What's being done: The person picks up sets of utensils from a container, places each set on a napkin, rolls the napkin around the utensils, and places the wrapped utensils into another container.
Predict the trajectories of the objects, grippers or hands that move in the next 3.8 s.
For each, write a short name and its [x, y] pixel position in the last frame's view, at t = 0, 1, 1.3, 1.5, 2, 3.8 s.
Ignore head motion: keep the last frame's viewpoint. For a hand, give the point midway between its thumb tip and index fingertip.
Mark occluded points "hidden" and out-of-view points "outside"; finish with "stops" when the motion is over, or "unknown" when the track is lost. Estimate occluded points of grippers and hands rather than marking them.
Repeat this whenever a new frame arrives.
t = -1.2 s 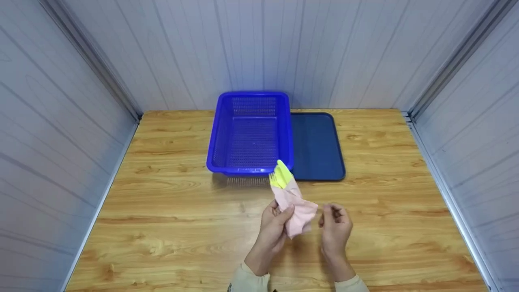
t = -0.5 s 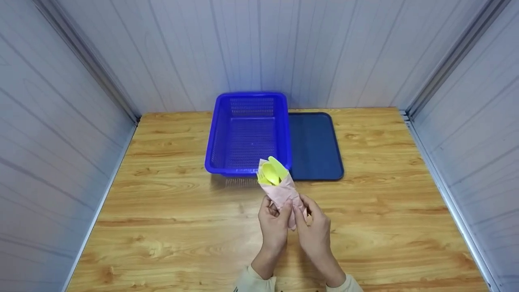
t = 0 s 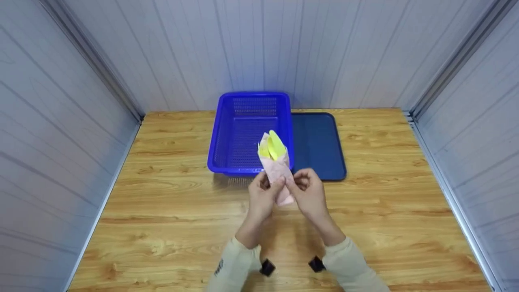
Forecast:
yellow utensils wrapped in pink napkin: [277, 166] [255, 145] [257, 148] [252, 145] stops
left hand: [279, 171] [254, 150] unknown
right hand: [287, 177] [262, 150] stops

